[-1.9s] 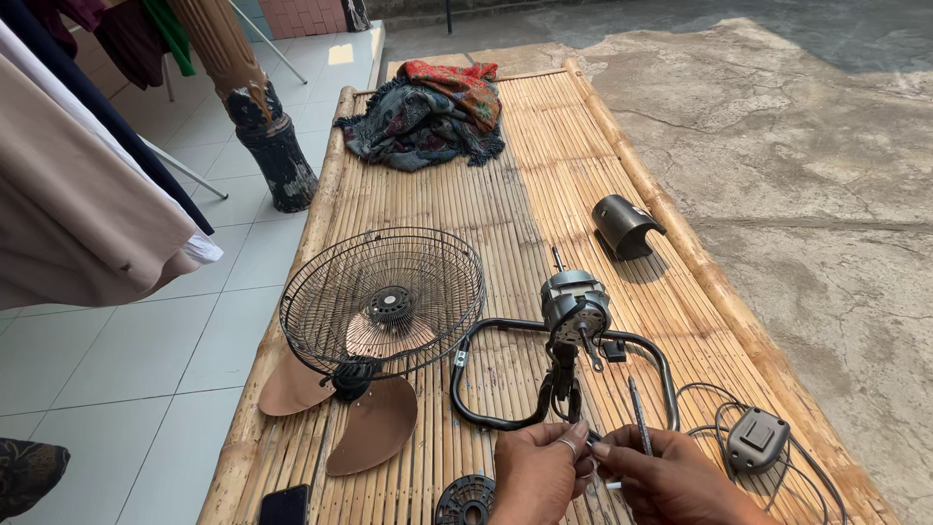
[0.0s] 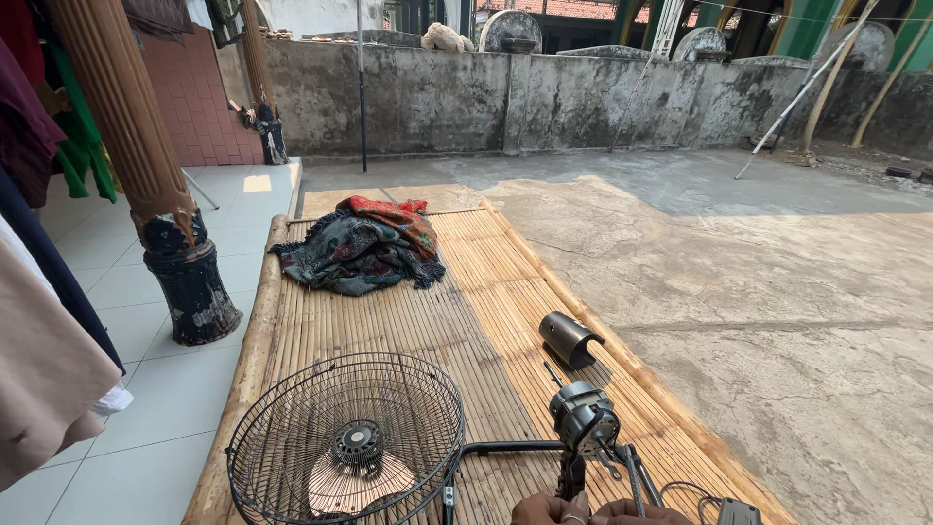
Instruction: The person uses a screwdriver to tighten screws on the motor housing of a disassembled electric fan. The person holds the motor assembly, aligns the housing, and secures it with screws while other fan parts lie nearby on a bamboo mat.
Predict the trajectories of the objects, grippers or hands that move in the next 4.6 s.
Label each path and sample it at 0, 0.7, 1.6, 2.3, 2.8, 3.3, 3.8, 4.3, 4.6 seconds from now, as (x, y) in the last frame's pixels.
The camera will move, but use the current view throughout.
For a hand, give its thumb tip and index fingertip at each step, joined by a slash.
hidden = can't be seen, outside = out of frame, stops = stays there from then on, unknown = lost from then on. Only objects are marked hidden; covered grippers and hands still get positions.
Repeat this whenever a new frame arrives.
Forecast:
red and black screwdriver: (637, 493) (636, 519) outside outside outside outside outside outside outside
silver fan motor on its stand: (585, 417) (585, 417) (566, 421) (581, 429) (574, 436) (567, 446) (538, 467) (540, 474) (549, 476)
left hand: (578, 497)/(568, 517) outside (637, 413)/(625, 423) (614, 398)/(600, 395) (596, 396)/(586, 399) (598, 375)/(587, 382) (582, 405)/(573, 396) (575, 418)/(571, 416) (576, 426)/(573, 421)
right hand: (604, 508)/(602, 510) outside (635, 512)/(632, 511) (613, 500)/(608, 503) (610, 502)/(603, 507) (623, 471)/(615, 475) (605, 462)/(606, 468) (601, 455)/(608, 465) (600, 464)/(599, 467)

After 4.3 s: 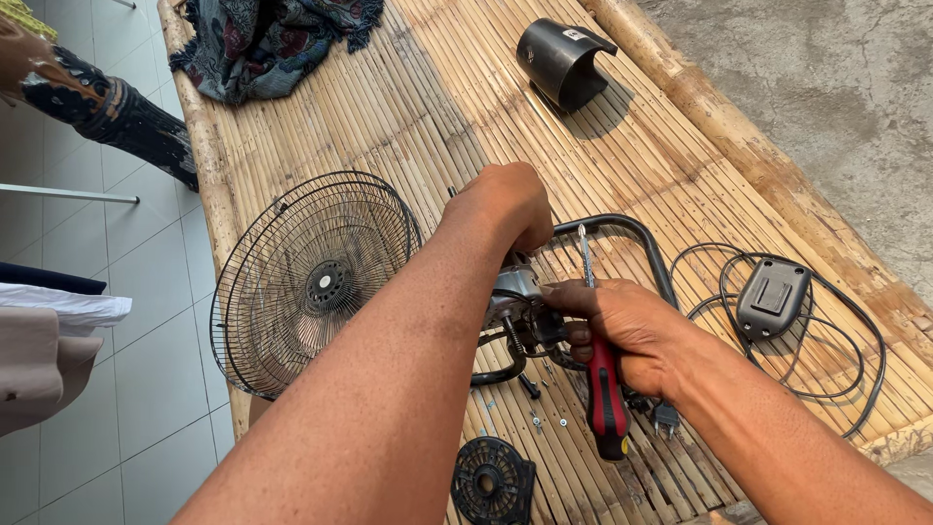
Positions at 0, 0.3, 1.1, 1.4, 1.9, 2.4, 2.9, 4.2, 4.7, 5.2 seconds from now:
red and black screwdriver: (602, 372) (603, 374) (596, 375) (593, 380) (583, 381) (586, 378) (584, 375) (598, 474) (591, 442) (570, 433)
silver fan motor on its stand: (510, 283) (521, 281) (523, 285) (524, 286) (510, 288) (508, 287) (518, 283) (531, 283) (535, 296) (534, 282)
left hand: (516, 240)/(518, 229) (520, 249)/(521, 234) (518, 252)/(521, 234) (516, 251)/(525, 240) (516, 247)/(518, 249) (522, 245)/(528, 246) (525, 249)/(533, 251) (525, 249)/(539, 251) (530, 250)/(543, 250) (532, 251)/(545, 247)
right hand: (542, 295)/(554, 302) (541, 305)/(546, 303) (544, 305)/(540, 299) (541, 305)/(544, 298) (535, 301)/(535, 299) (540, 296)/(537, 296) (538, 297)/(535, 295) (568, 379)/(549, 399) (557, 353)/(539, 378) (552, 341)/(531, 372)

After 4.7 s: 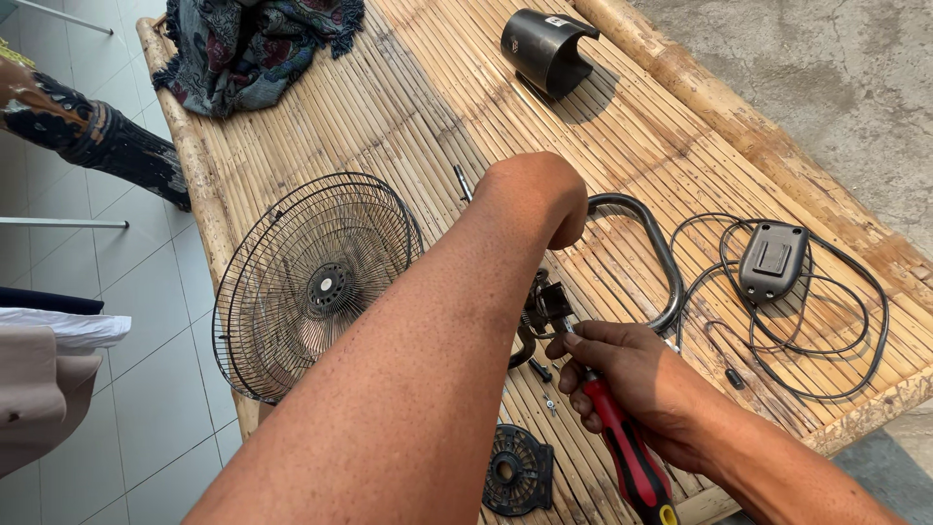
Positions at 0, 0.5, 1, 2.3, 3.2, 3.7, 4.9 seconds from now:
red and black screwdriver: (609, 417) (587, 411) (600, 421) (607, 411) (596, 389) (596, 387) (600, 377)
silver fan motor on its stand: (539, 280) (538, 267) (542, 273) (542, 280) (474, 221) (479, 217) (485, 221)
left hand: (533, 230)/(545, 231) (535, 231)/(547, 227) (537, 232)/(548, 226) (540, 238)/(550, 225) (540, 247)/(541, 225) (556, 239)/(550, 211) (559, 234)/(549, 213)
right hand: (568, 330)/(551, 357) (561, 319)/(543, 352) (568, 327)/(554, 361) (570, 322)/(559, 353) (562, 312)/(558, 339) (574, 305)/(559, 337) (566, 312)/(560, 327)

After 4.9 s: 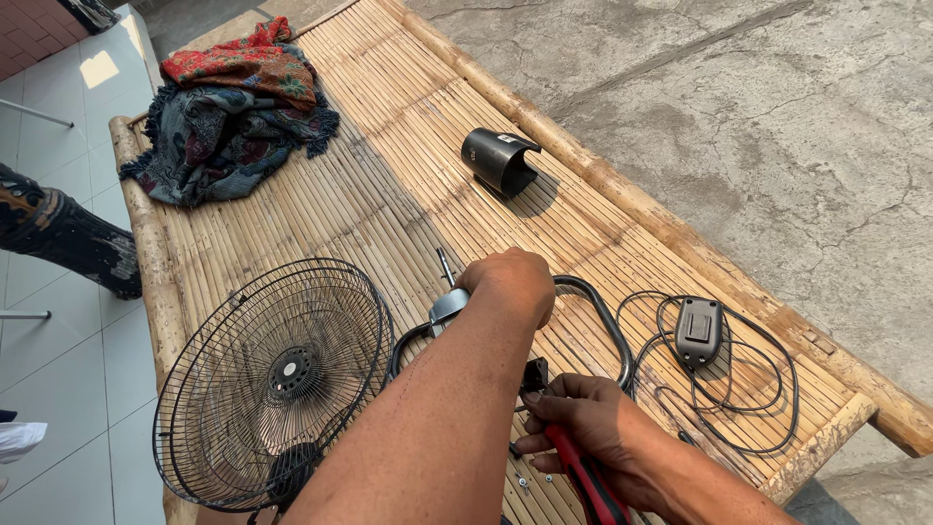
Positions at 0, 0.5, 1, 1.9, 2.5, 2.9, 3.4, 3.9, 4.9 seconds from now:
red and black screwdriver: (569, 455) (571, 453) (575, 450) (581, 446) (589, 443) (591, 443) (596, 438) (606, 446) (598, 437)
left hand: (521, 318)/(511, 300) (523, 319)/(511, 301) (526, 318)/(511, 299) (528, 311)/(518, 288) (530, 307)/(518, 286) (532, 306)/(523, 283) stops
right hand: (532, 392)/(528, 407) (540, 387)/(528, 409) (544, 383)/(529, 412) (552, 375)/(537, 412) (549, 385)/(546, 401) (549, 389)/(546, 400) (555, 388)/(555, 394) (560, 405)/(562, 395) (585, 400)/(586, 411)

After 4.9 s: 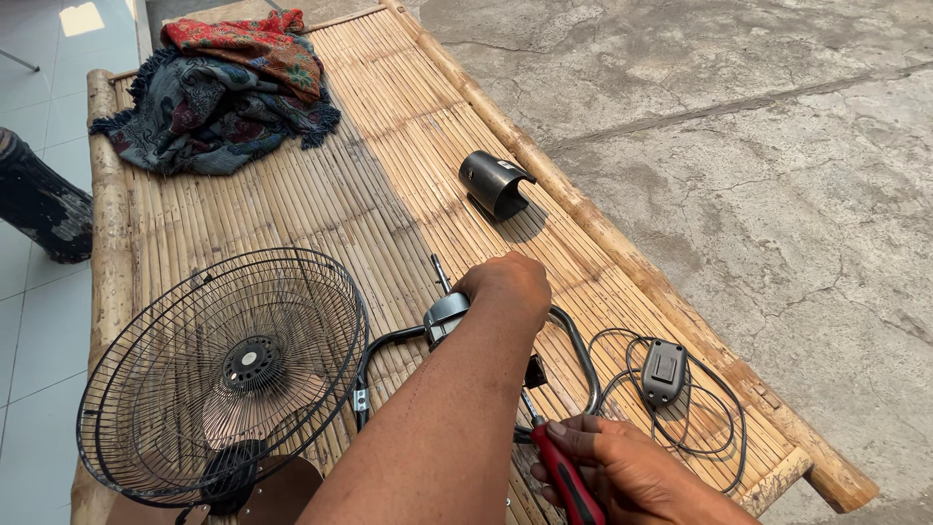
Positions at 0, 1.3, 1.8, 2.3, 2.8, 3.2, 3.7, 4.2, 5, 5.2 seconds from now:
red and black screwdriver: (557, 464) (555, 463) (561, 458) (557, 430) (568, 419) (585, 430) outside outside outside outside
silver fan motor on its stand: (450, 316) (449, 315) (447, 315) (441, 311) (494, 346) (492, 346) (498, 359) (492, 339) (503, 368) (503, 368)
left hand: (516, 322)/(508, 297) (514, 319)/(507, 297) (512, 318)/(502, 297) (506, 322)/(497, 298) (513, 313)/(497, 292) (513, 317)/(495, 300) (514, 297)/(497, 270) (493, 357)/(470, 318) outside outside
right hand: (550, 424)/(548, 437) (546, 421)/(540, 446) (544, 421)/(534, 446) (534, 422)/(528, 447) (541, 407)/(535, 435) (552, 405)/(546, 431) (586, 476)/(572, 469) outside outside outside

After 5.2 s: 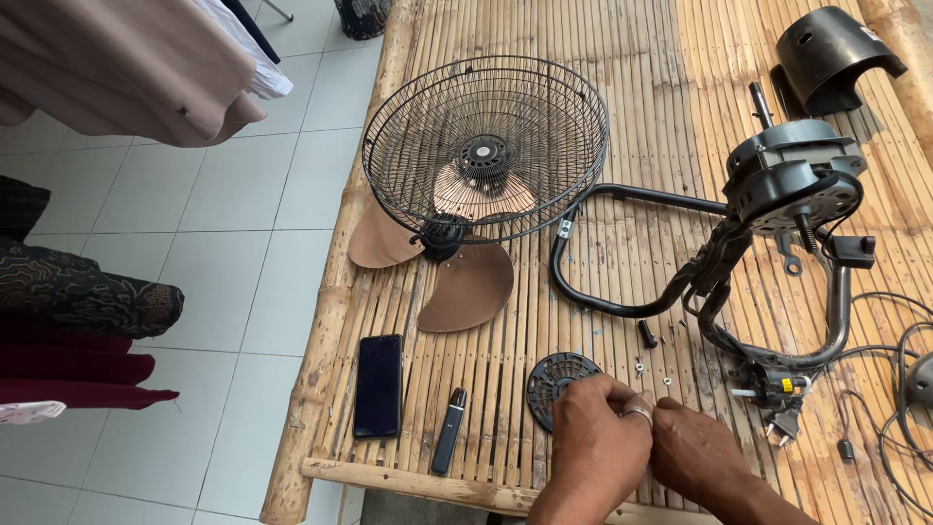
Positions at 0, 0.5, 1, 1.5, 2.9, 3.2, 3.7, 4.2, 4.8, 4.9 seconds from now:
red and black screwdriver: (661, 439) (647, 426) stops
silver fan motor on its stand: (793, 178) (793, 178) (793, 178) (793, 178) (770, 166) (767, 165) (778, 174) stops
small gearbox with white knob shaft: (771, 385) (758, 378) (857, 347) (920, 331) (840, 183) (836, 205) (819, 215) (799, 176) stops
left hand: (643, 402)/(637, 418) (618, 416)/(610, 422) (644, 407)/(634, 413) (783, 380)/(747, 352) (706, 240)/(727, 142) (697, 243)/(723, 132) (710, 245)/(723, 143) (710, 235)/(727, 146) (708, 235)/(724, 140) (705, 237)/(730, 134)
right hand: (645, 447)/(651, 436) (745, 422)/(762, 367) (835, 379)/(851, 333) (909, 362)/(918, 319) (837, 284)/(836, 271) (818, 302)/(839, 274) (767, 300)/(806, 281) (722, 260)/(784, 255) (721, 254)/(783, 241) (718, 255)/(781, 242)

